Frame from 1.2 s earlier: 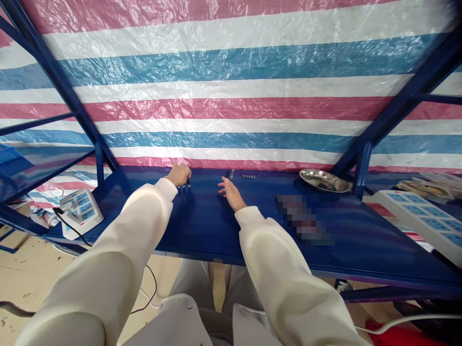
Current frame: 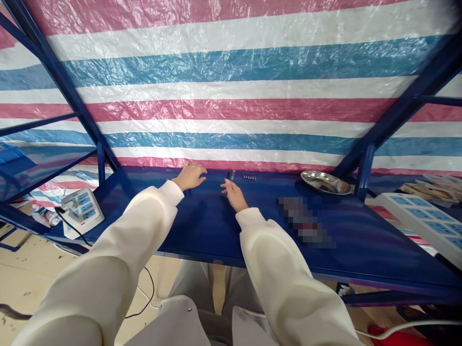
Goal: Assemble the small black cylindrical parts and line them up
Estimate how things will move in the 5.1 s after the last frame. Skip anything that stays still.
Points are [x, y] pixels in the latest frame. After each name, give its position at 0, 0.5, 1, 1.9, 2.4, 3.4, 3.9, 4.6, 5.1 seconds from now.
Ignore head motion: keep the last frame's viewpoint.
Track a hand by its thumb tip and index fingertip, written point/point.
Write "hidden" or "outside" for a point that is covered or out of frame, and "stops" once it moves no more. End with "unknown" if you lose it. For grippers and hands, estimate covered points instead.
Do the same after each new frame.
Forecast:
small black cylindrical part: [229, 175] hidden hidden [222, 186] [214, 187] [218, 183] [219, 184] [221, 190] [210, 182]
small translucent tube: [233, 175] [233, 175] [233, 175] [233, 175] [235, 175] [228, 183] [229, 182] [224, 188] [211, 185]
left hand: [205, 178]/[207, 174] [227, 186]/[228, 172] [227, 180]/[230, 172] [219, 185]/[217, 193] [216, 183]/[216, 186] [215, 185]/[215, 185] [216, 186]/[216, 186] [222, 191]/[223, 190] [208, 178]/[209, 180]
right hand: [226, 179]/[222, 180] [239, 177]/[240, 176] [240, 177]/[237, 174] [225, 185]/[229, 177] [231, 179]/[231, 174] [235, 178]/[230, 182] [236, 178]/[231, 182] [229, 183]/[225, 187] [225, 185]/[220, 183]

